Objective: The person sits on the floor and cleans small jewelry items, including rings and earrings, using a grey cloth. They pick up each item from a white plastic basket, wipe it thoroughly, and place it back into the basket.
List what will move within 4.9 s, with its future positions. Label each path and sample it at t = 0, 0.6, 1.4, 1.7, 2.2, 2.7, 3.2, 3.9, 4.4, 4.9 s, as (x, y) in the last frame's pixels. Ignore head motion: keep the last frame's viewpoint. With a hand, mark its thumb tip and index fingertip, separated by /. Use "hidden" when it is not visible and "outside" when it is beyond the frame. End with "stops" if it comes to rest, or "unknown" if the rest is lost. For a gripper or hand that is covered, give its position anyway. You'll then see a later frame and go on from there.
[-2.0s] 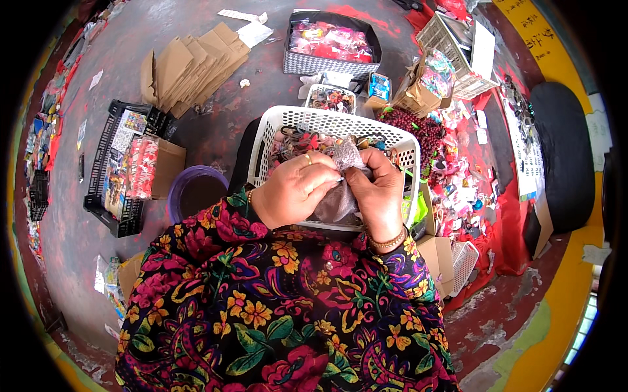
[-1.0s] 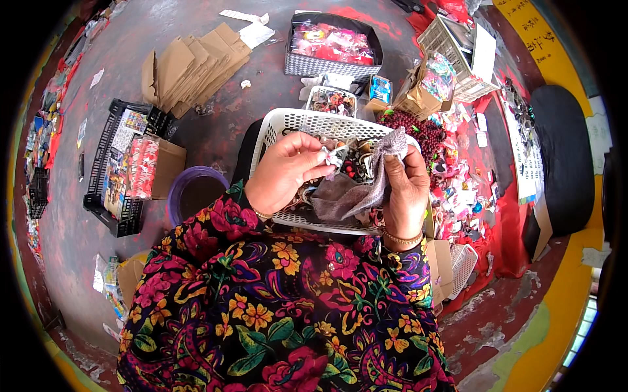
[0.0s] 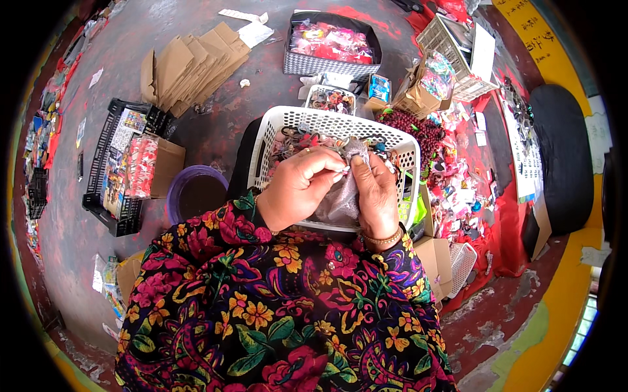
grey cloth: (341, 193) (342, 186) (341, 200) (342, 203) (345, 187) (343, 199) (354, 190) (344, 193) (340, 194) (361, 191)
white hair tie with bow and lilac charm: (344, 170) (337, 156) (346, 173) (343, 167) (338, 157) (342, 178) (336, 159) (354, 159) (342, 159) (315, 151)
left hand: (334, 173)/(341, 168) (322, 155)/(326, 152) (336, 180)/(339, 170) (338, 182)/(343, 178) (328, 161)/(333, 149) (336, 184)/(344, 170) (323, 162)/(329, 149) (335, 165)/(342, 153) (331, 166)/(337, 155) (299, 139)/(308, 128)
right hand: (358, 157)/(346, 156) (364, 174)/(373, 137) (358, 172)/(356, 167) (362, 167)/(357, 164) (364, 165)/(361, 151) (359, 173)/(355, 165) (372, 174)/(375, 157) (364, 166)/(362, 157) (359, 166)/(354, 156) (392, 164)/(388, 156)

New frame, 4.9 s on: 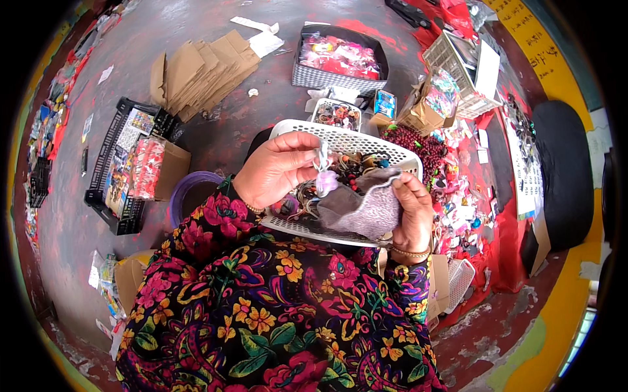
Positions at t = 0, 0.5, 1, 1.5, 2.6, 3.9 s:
grey cloth: (365, 206) (353, 208) (352, 208) (353, 202) (343, 210) (348, 210)
white hair tie with bow and lilac charm: (324, 165) (319, 172) (316, 167) (327, 176) (332, 199) (346, 187)
left hand: (308, 152)/(318, 142) (313, 167)/(324, 154) (318, 166)/(330, 158) (321, 176)/(326, 169) (333, 192)/(343, 182) (338, 192)/(341, 188)
right hand: (396, 181)/(393, 173) (378, 184)/(375, 177) (377, 185)/(376, 178) (377, 182)/(373, 165) (351, 191)/(353, 170) (353, 191)/(355, 177)

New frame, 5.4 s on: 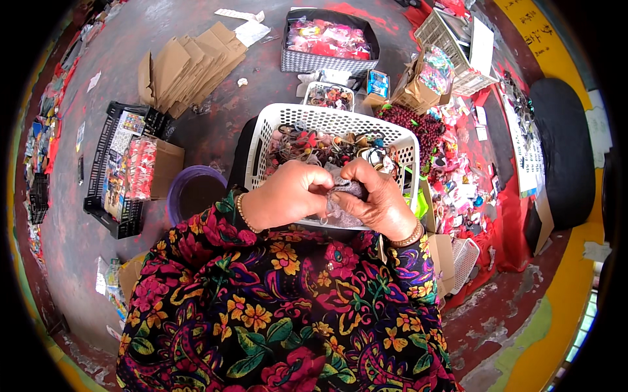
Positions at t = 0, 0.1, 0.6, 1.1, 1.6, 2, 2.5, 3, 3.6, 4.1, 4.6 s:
grey cloth: (343, 199) (343, 199) (341, 199) (342, 196) (352, 183) (350, 189) (347, 197) (345, 203) (345, 201) (360, 198) (346, 201)
white hair tie with bow and lilac charm: hidden hidden (321, 204) (324, 205) (329, 168) (333, 168) (339, 193) (333, 195) (329, 200) (324, 172) (335, 180)
left hand: (325, 205)/(331, 200) (323, 203)/(327, 197) (323, 195)/(330, 189) (329, 198)/(335, 188) (323, 172)/(331, 162) (326, 172)/(335, 163) (333, 181)/(339, 181) (331, 195)/(331, 190) (332, 190)/(331, 188) (316, 161)/(325, 156) (327, 180)/(332, 174)
right hand: (341, 192)/(345, 181) (339, 194)/(344, 180) (345, 196)/(341, 172) (342, 187)/(343, 178) (382, 163)/(380, 156) (359, 177)/(361, 156) (353, 180)/(352, 172) (354, 193)/(354, 182) (350, 187)/(349, 180) (384, 169)/(379, 167) (350, 184)/(349, 175)

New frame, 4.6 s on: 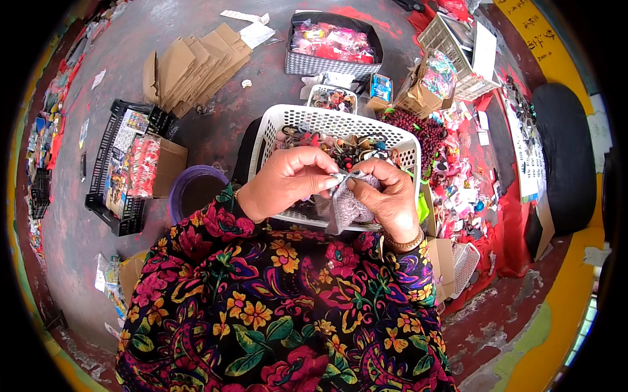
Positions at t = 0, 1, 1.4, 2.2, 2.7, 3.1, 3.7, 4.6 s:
grey cloth: (347, 202) (344, 217) (354, 201) (362, 184) (345, 198) (347, 206) (361, 183) (356, 196)
white hair tie with bow and lilac charm: (337, 180) (331, 203) (329, 190) (328, 168) (332, 175) (353, 191) (337, 167) (344, 179)
left hand: (328, 181)/(334, 175) (327, 199)/(329, 194) (323, 186)/(325, 183) (318, 158)/(323, 156) (326, 163)/(331, 162) (344, 193)/(348, 188) (336, 176)/(341, 168) (341, 188)/(350, 177)
right hand: (351, 185)/(350, 176) (345, 201)/(345, 197) (363, 176)/(364, 173) (375, 162)/(382, 153) (347, 176)/(344, 164) (358, 165)/(356, 162) (389, 158)/(387, 150) (366, 161)/(360, 157)

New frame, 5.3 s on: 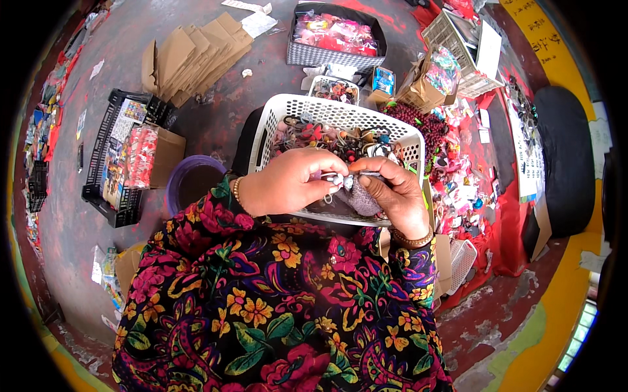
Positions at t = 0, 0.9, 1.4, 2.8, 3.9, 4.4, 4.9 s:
white hair tie with bow and lilac charm: (337, 182) (345, 164) (341, 164) (342, 166) (345, 175) (343, 180) (342, 181)
left hand: (335, 186)/(344, 173) (338, 166)/(343, 161) (331, 156)/(340, 154) (339, 173)/(345, 160) (343, 183)/(349, 173) (344, 189)/(347, 179) (342, 190)/(349, 181)
right hand: (361, 178)/(356, 170) (362, 170)/(354, 163) (380, 170)/(379, 158) (369, 168)/(373, 154) (369, 159)/(367, 154) (354, 165)/(360, 155) (356, 177)/(358, 166)

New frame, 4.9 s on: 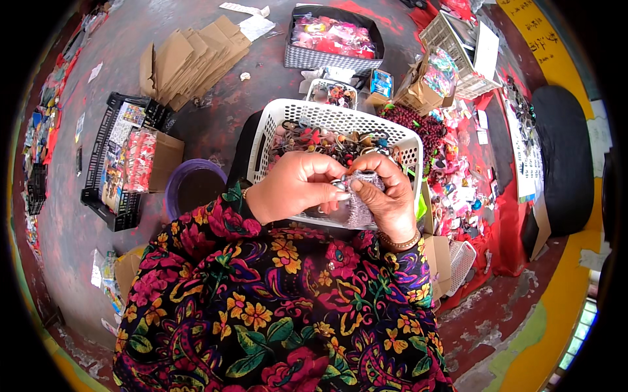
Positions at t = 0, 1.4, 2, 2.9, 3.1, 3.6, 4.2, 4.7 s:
grey cloth: (355, 203) (362, 196) (350, 204) (340, 200) (340, 199) (349, 196) (354, 187) (395, 187)
white hair tie with bow and lilac charm: (339, 185) (340, 164) (341, 182) (336, 170) (339, 165) (336, 172) (333, 159) (340, 152)
left hand: (340, 194)/(346, 185) (334, 172)/(343, 161) (336, 191)/(341, 180) (330, 168)/(341, 155) (328, 169)/(339, 155) (329, 159)/(338, 159) (322, 146)/(325, 145) (328, 138)/(332, 139)
right hand: (354, 181)/(355, 170) (379, 163)/(375, 152) (356, 176)/(354, 171) (351, 180)/(347, 167) (355, 178)/(350, 165) (355, 174)/(356, 164) (379, 160)/(380, 152) (444, 156)/(437, 152)

